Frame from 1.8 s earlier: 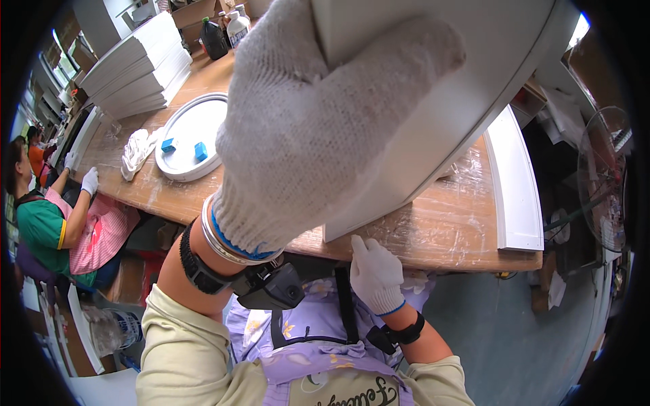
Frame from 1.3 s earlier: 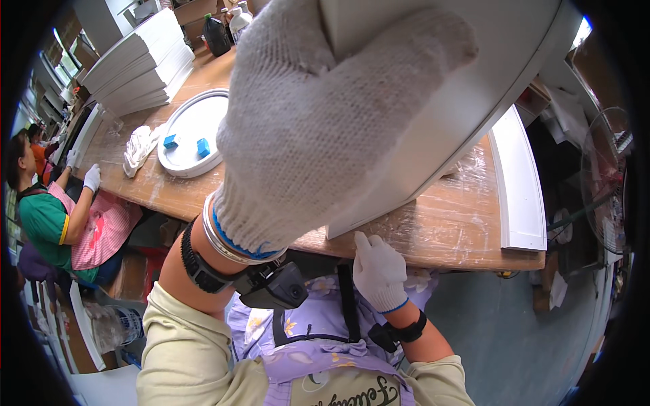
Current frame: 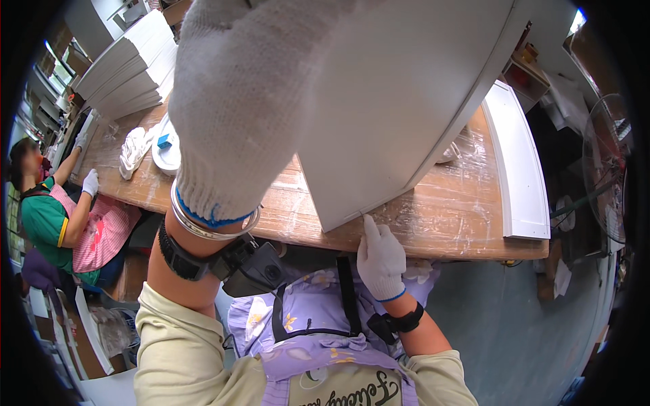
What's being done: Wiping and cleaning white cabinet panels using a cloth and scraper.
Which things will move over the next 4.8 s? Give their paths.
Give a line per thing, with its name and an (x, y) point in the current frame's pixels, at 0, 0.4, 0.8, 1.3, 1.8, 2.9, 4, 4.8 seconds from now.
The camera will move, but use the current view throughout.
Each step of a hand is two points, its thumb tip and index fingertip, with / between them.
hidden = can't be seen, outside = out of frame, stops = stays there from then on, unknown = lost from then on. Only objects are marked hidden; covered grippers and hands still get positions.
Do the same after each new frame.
white cabinet panel: (391, 96) (369, 89) (372, 91) (376, 92) (399, 55) (432, 170) (407, 201) (378, 206)
small metal scraper blade: (363, 214) (350, 221) (355, 219) (368, 230) (380, 241) (433, 252) hidden hidden
left hand: outside outside outside outside (337, 74)/(335, 54) (267, 188)/(249, 163) (262, 209)/(261, 188) (272, 211)/(256, 198)
right hand: (365, 239)/(369, 217) (351, 247)/(353, 220) (353, 244)/(354, 221) (351, 234)/(345, 228) (377, 252)/(370, 251) (431, 258)/(426, 258) (484, 217)/(489, 209) (431, 231)/(436, 221)

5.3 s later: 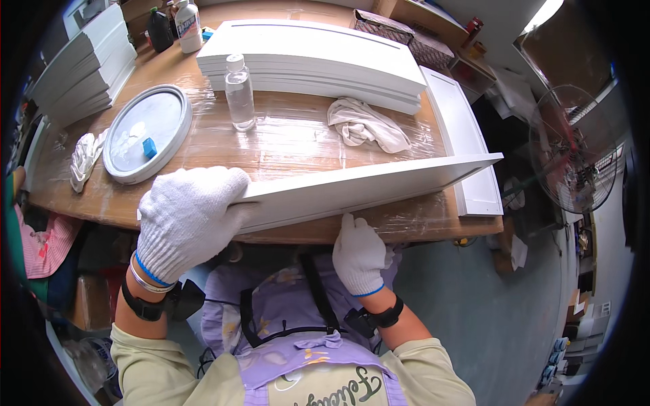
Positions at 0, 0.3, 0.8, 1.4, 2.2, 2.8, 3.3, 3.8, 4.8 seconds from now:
white cabinet panel: (340, 196) (325, 195) (314, 195) (362, 198) (318, 176) (297, 213) (277, 210) (270, 212) (292, 211)
small metal scraper blade: hidden hidden hidden hidden (458, 168) (406, 158) (272, 139) hidden (270, 145)
beige wiping cloth: (366, 126) (366, 126) (366, 126) (366, 126) (366, 126) (366, 126) (366, 126) (367, 122) (207, 210)
left hand: (243, 208)/(232, 191) (247, 206)/(234, 191) (257, 202)/(235, 192) (254, 185)/(227, 175) (184, 195)/(184, 191) (197, 208)/(200, 210) (203, 210)/(210, 212) (209, 209)/(219, 211) (212, 225)/(219, 206)
right hand: (344, 233)/(347, 222) (298, 253)/(296, 240) (276, 260)/(274, 252) (372, 221)/(371, 215) (458, 174)/(456, 172) (413, 164)/(410, 165) (291, 127)/(293, 121) (375, 121)/(388, 112) (204, 246)/(181, 205)

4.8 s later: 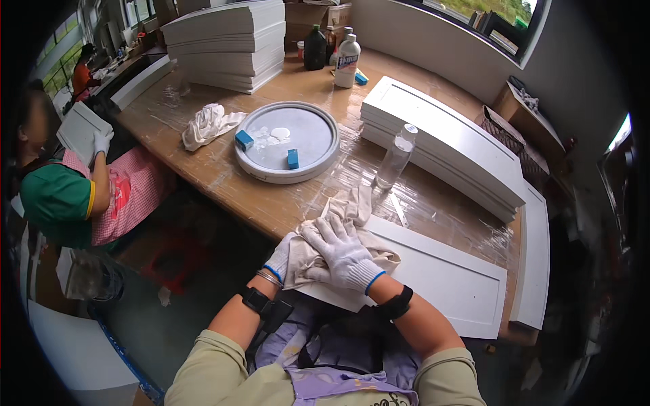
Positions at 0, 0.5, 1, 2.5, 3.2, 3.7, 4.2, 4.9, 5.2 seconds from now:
white cabinet panel: (411, 274) (410, 274) (410, 274) (415, 282) (410, 275) (409, 279) (397, 266) (404, 274) (408, 278)
small metal scraper blade: (398, 209) (398, 209) (398, 209) (398, 209) (398, 209) (398, 209) (395, 195) (399, 292) (365, 298)
beige wiping cloth: (340, 244) (473, 278) (473, 281) (360, 254) (504, 318) (485, 270) stops
left hand: (324, 253)/(335, 241) (310, 231)/(312, 234) (313, 227)/(314, 229) (296, 244)/(289, 230) (304, 255)/(300, 240) (301, 260)/(299, 245) (307, 261)/(306, 244) (314, 281)/(311, 256) (321, 283)/(318, 261)
right hand: (314, 269)/(312, 226) (462, 295)/(475, 274) (459, 287)/(475, 268) (366, 264)/(373, 233) (505, 323)/(513, 309) (416, 233)/(423, 219) (400, 212)/(403, 209) (395, 319)/(404, 295) (369, 325)/(376, 297)

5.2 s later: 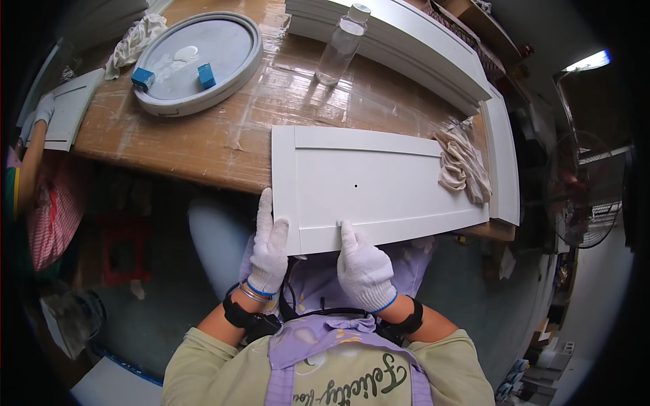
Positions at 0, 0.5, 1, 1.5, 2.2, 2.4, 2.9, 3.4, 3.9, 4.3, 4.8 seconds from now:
white cabinet panel: (384, 188) (385, 185) (386, 182) (386, 182) (386, 182) (386, 182) (372, 183) (392, 186) (370, 192) (365, 186) (371, 187)
small metal scraper blade: (340, 223) (306, 227) (326, 225) (337, 214) (352, 200) (366, 148) (380, 87) stops
beige wiping cloth: (463, 164) (463, 164) (463, 164) (463, 164) (463, 164) (463, 164) (450, 158) (379, 177) (444, 187) (480, 208) (470, 230)
left hand: (281, 220)/(268, 193) (274, 231)/(279, 209) (260, 238)/(283, 219) (247, 231)/(261, 215) (254, 236)/(240, 207) (250, 232)/(229, 208) (279, 218)/(279, 219) (259, 212)/(271, 207) (217, 197)/(229, 192) (216, 187)/(229, 182) (217, 184)/(230, 181)
right hand: (352, 252)/(352, 218) (324, 257)/(323, 220) (329, 255)/(329, 217) (301, 268)/(282, 251) (357, 210)/(344, 200) (368, 155)/(356, 150) (458, 124)/(472, 106) (355, 168)/(363, 138) (435, 187)/(441, 171) (485, 204)/(489, 186) (481, 231)/(484, 230)

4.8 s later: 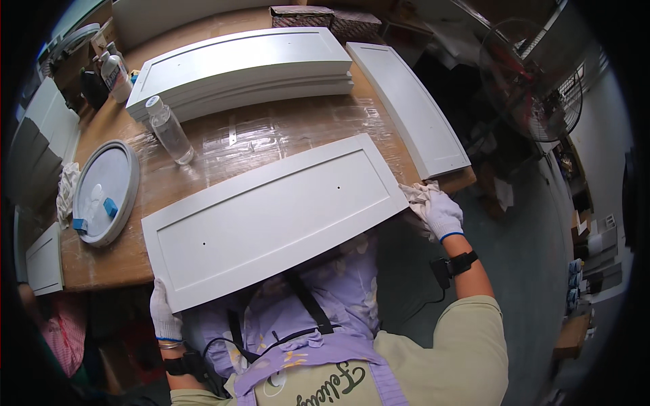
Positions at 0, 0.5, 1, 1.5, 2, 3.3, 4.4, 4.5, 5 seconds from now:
white cabinet panel: (276, 221) (280, 208) (277, 205) (283, 208) stops
beige wiping cloth: (418, 201) (421, 147) (329, 175) (359, 183) (355, 183) (358, 178) (412, 284) (410, 284) (400, 289)
clear plastic bottle with white cap: (170, 132) (170, 132) (170, 132) (170, 132) (140, 161) (163, 205) (314, 136) (325, 135) (345, 153)
left hand: (157, 277)/(169, 270) (171, 272)/(186, 265) (176, 282)/(180, 282) (175, 145)/(144, 129) (160, 166)/(138, 143) (166, 205)/(171, 179) (325, 134)/(332, 122) (334, 132)/(341, 119) (354, 159)/(366, 146)
right hand: (428, 197)/(434, 192) (444, 131)/(427, 124) (333, 177)/(326, 161) (361, 172)/(354, 159) (360, 172)/(352, 159) (364, 163)/(356, 146) (415, 257)/(405, 263) (414, 258)/(404, 264) (409, 267)/(404, 264)

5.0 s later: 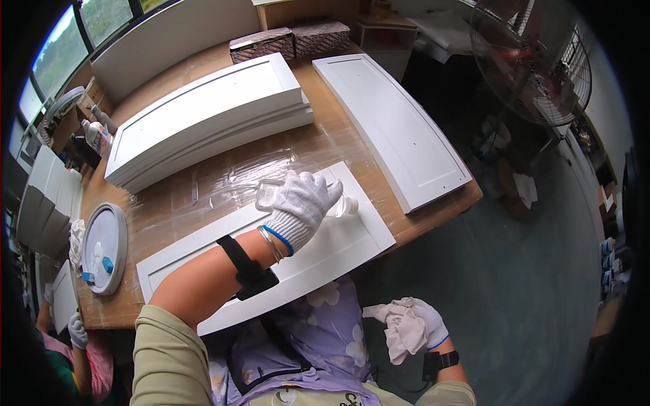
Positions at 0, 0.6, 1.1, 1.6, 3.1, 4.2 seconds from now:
beige wiping cloth: (401, 327) (400, 329) (399, 334) (391, 326) (379, 329) (372, 331)
clear plastic bottle with white cap: (303, 200) (308, 202) (281, 253) (178, 330) (152, 354) (124, 342)
left hand: (317, 204)/(330, 186) (321, 207)/(333, 191) (297, 252)/(319, 231) (196, 317)/(203, 297) (165, 341)/(163, 323) (137, 326)/(132, 312)
right hand: (407, 305)/(401, 303) (404, 308)/(398, 304) (402, 308)/(395, 309) (390, 296)/(382, 305) (378, 299)/(370, 306) (363, 304)/(354, 311)

